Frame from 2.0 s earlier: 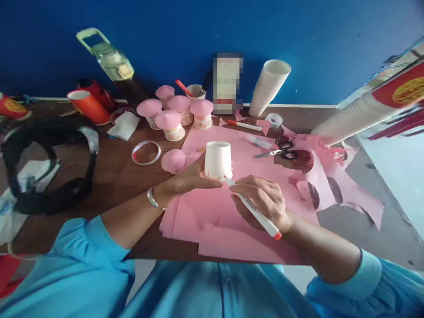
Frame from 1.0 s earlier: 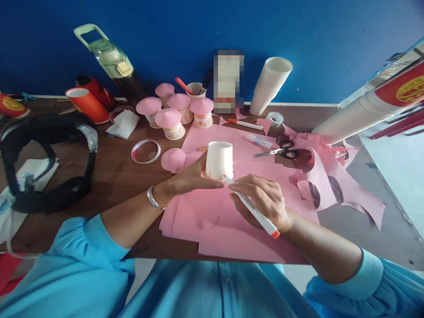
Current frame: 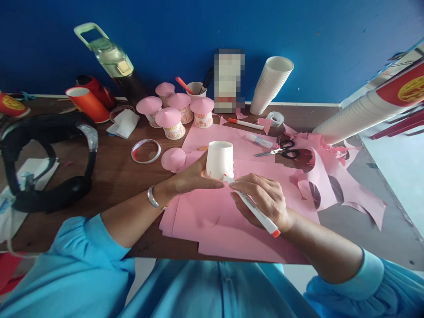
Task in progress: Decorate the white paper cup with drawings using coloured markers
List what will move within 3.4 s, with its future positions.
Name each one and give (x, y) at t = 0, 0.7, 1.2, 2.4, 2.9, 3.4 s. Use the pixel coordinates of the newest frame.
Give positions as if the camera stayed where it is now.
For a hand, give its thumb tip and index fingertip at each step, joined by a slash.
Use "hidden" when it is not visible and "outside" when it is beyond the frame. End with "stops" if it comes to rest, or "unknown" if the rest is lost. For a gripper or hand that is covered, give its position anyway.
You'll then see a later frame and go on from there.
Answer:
white marker with red end: (254, 208) (254, 209) (254, 209) (265, 213) (262, 212) (260, 211)

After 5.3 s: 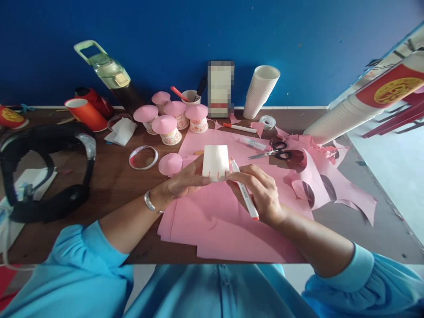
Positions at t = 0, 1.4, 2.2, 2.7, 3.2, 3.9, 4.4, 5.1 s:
white marker with red end: (245, 191) (245, 196) (253, 210) (253, 210) (253, 209) (253, 209) (255, 212) (248, 261)
left hand: (216, 184)/(231, 159) (215, 182)/(231, 169) (215, 183)/(229, 166) (215, 184)/(229, 167) (215, 184)/(230, 169) (217, 185)/(230, 169) (215, 184)/(229, 168) (211, 181)/(223, 161)
right hand: (232, 181)/(227, 176) (235, 189)/(226, 183) (233, 194)/(231, 194) (233, 192)/(231, 195) (234, 191)/(231, 194) (234, 191)/(231, 193) (235, 194)/(232, 196) (247, 244)/(239, 256)

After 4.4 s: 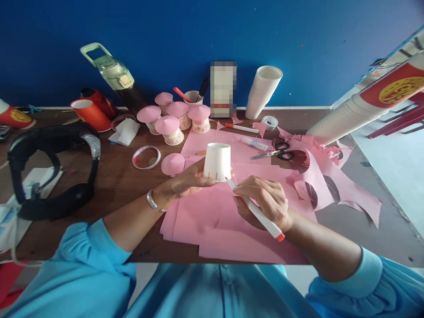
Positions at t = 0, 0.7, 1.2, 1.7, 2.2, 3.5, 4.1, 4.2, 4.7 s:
white paper cup: (217, 162) (216, 160) (214, 155) (216, 156) (206, 148) hidden (225, 161) (224, 161) (222, 162)
white marker with red end: (257, 212) (250, 261) (246, 194) (228, 208) (287, 174) (242, 164) (253, 165) (252, 166) (249, 165)
left hand: (217, 184)/(232, 168) (213, 180)/(225, 161) (211, 172)/(221, 159) (213, 173)/(223, 162) (193, 157)/(217, 154) unknown
right hand: (237, 194)/(234, 196) (249, 244)/(242, 255) (235, 184)/(232, 183) (223, 202)/(212, 200) (264, 166)/(253, 155) (227, 179)/(230, 151) (232, 180)/(242, 153) (232, 179)/(241, 155) (227, 183)/(239, 153)

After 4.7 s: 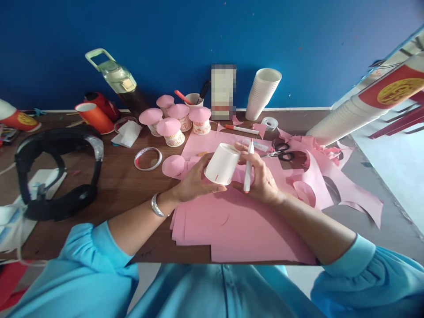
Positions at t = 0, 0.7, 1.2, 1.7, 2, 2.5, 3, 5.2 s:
white paper cup: (222, 163) (224, 163) (224, 162) (224, 165) (225, 166) (216, 155) (215, 160) (222, 175)
white marker with red end: (249, 166) (248, 167) (248, 165) (247, 166) (247, 166) (251, 160) (238, 165) (234, 169)
left hand: (227, 189)/(224, 157) (228, 186)/(223, 157) (228, 186)/(223, 158) (226, 186)/(226, 157) (222, 186)/(230, 162) (219, 176)/(218, 156) (226, 183)/(216, 156) (211, 166)/(211, 148)
right hand: (228, 184)/(239, 154) (226, 184)/(241, 153) (227, 183)/(242, 150) (230, 181)/(241, 150) (233, 181)/(240, 152) (239, 171)/(245, 144) (244, 166)/(227, 153) (242, 127)/(237, 125)

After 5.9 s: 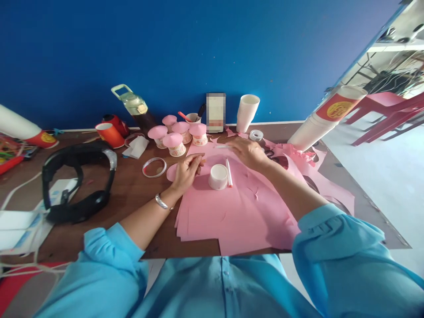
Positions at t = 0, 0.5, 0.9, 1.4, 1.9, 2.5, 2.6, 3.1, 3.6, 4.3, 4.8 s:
white paper cup: (219, 177) (219, 177) (212, 171) stops
white marker with orange end: hidden hidden (242, 156) (234, 198) (236, 198) (234, 198) (234, 198) (234, 201) (239, 200) (236, 199) (235, 198)
left hand: (203, 157)/(206, 156) (209, 178)/(216, 159) (212, 169)/(216, 160) (208, 162)/(218, 162) (210, 165)/(220, 163) (211, 165)/(222, 163) (211, 165)/(222, 163) (211, 169)/(221, 164) (207, 163)/(218, 157) (208, 166)/(221, 159) (208, 167)/(221, 157)

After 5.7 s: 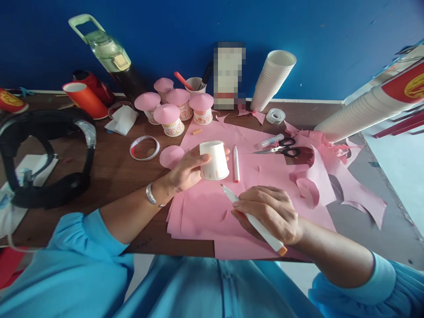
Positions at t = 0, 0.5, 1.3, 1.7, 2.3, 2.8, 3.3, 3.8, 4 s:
white paper cup: (213, 161) (213, 164) (213, 166) (213, 168) (213, 164) (213, 167) stops
white marker with orange end: (254, 221) (251, 214) (249, 214) (247, 219) (251, 219) (251, 218) (249, 217) (245, 222) (248, 225)
left hand: (210, 154)/(223, 145) (208, 156)/(224, 150) (210, 161)/(227, 151) (215, 168)/(224, 156) (209, 152)/(225, 144) (210, 156)/(228, 147) (211, 158)/(228, 150) (215, 165)/(227, 155) (213, 163)/(225, 152)

